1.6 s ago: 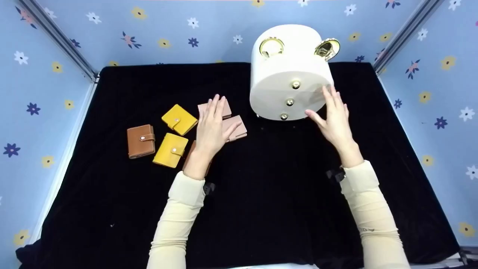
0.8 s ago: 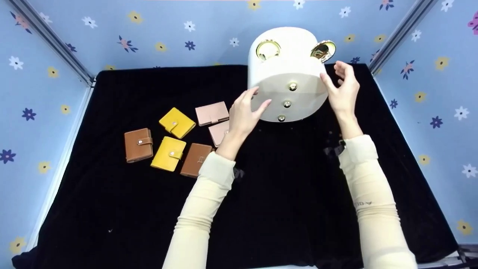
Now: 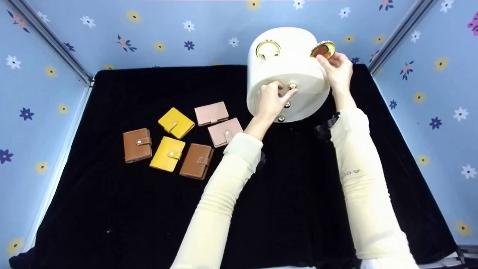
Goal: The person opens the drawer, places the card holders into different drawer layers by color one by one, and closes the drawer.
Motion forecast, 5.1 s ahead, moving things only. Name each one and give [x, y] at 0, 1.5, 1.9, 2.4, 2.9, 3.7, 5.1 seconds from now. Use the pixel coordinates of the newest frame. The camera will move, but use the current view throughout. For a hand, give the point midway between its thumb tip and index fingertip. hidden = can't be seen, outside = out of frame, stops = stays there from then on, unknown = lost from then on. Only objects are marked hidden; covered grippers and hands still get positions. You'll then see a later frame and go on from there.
white arched drawer with gold knob: [292, 83] [294, 95] [294, 104] [292, 112] stops
left hand: [285, 87] [294, 103] [293, 112] [294, 121] [291, 128] [248, 132] [228, 128]

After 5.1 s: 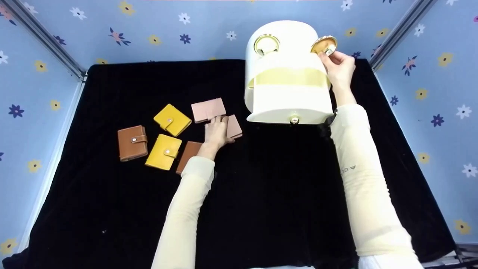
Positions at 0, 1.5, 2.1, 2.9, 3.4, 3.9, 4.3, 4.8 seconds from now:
pink card holder with snap: [227, 129] [228, 121] [238, 104] [276, 76] [288, 76] [287, 97] stops
left hand: [226, 126] [224, 119] [236, 102] [271, 75] [284, 76] [285, 74] [266, 73] [240, 69]

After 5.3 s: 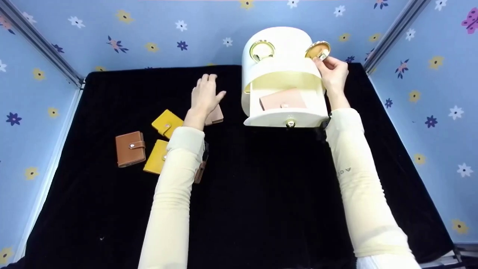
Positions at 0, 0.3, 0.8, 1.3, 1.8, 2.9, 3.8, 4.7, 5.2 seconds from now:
pink card holder: [212, 115] [212, 115] [212, 115] [212, 115] [214, 111] [216, 117] [217, 110] [232, 101] [254, 89]
left hand: [216, 81] [210, 88] [206, 99] [205, 109] [207, 114] [207, 120] [210, 113] [225, 104] [244, 92]

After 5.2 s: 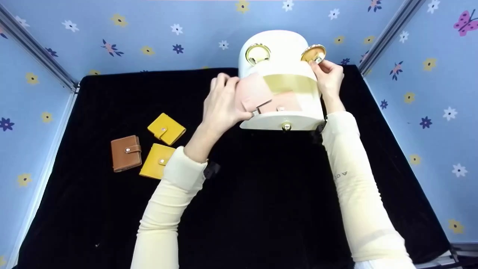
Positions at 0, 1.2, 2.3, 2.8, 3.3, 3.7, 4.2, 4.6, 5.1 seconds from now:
white arched drawer with gold knob: [285, 120] [285, 120] [285, 120] [284, 120] [285, 120] [284, 118] [285, 108] [285, 99] [284, 91]
pink card holder: [250, 93] [275, 100] [275, 100] [275, 100] [275, 100] [275, 100] [275, 100] [275, 100] hidden
left hand: [240, 96] [278, 86] [286, 110] [285, 125] [282, 128] [282, 127] [282, 115] [282, 106] [281, 97]

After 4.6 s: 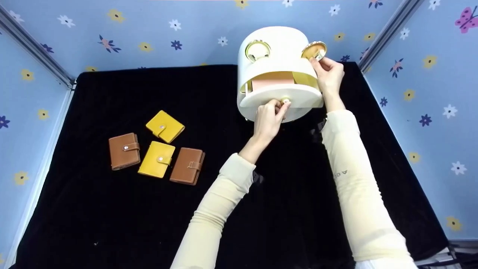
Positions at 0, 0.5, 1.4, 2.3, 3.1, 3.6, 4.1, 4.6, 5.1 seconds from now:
white arched drawer with gold knob: [285, 96] [284, 88] stops
white rectangular drawer with gold knob: hidden [286, 105] [286, 105] [286, 105] [280, 103] [280, 104] [280, 112] [281, 121] [281, 127]
left hand: [282, 104] [281, 94] [280, 89] [278, 95] [275, 106] [276, 109] [277, 119] [279, 129] [280, 136]

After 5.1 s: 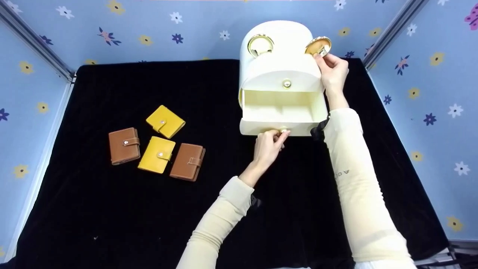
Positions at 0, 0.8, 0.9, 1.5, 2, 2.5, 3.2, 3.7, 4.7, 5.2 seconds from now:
brown leather card holder: [187, 162] [187, 162] [187, 162] [187, 162] [187, 162] [187, 162] [187, 162] [191, 159] [193, 158] [197, 152]
left hand: [282, 133] [282, 136] [282, 137] [263, 146] [236, 146] [215, 144] [195, 146] [188, 147] [189, 150] [194, 145]

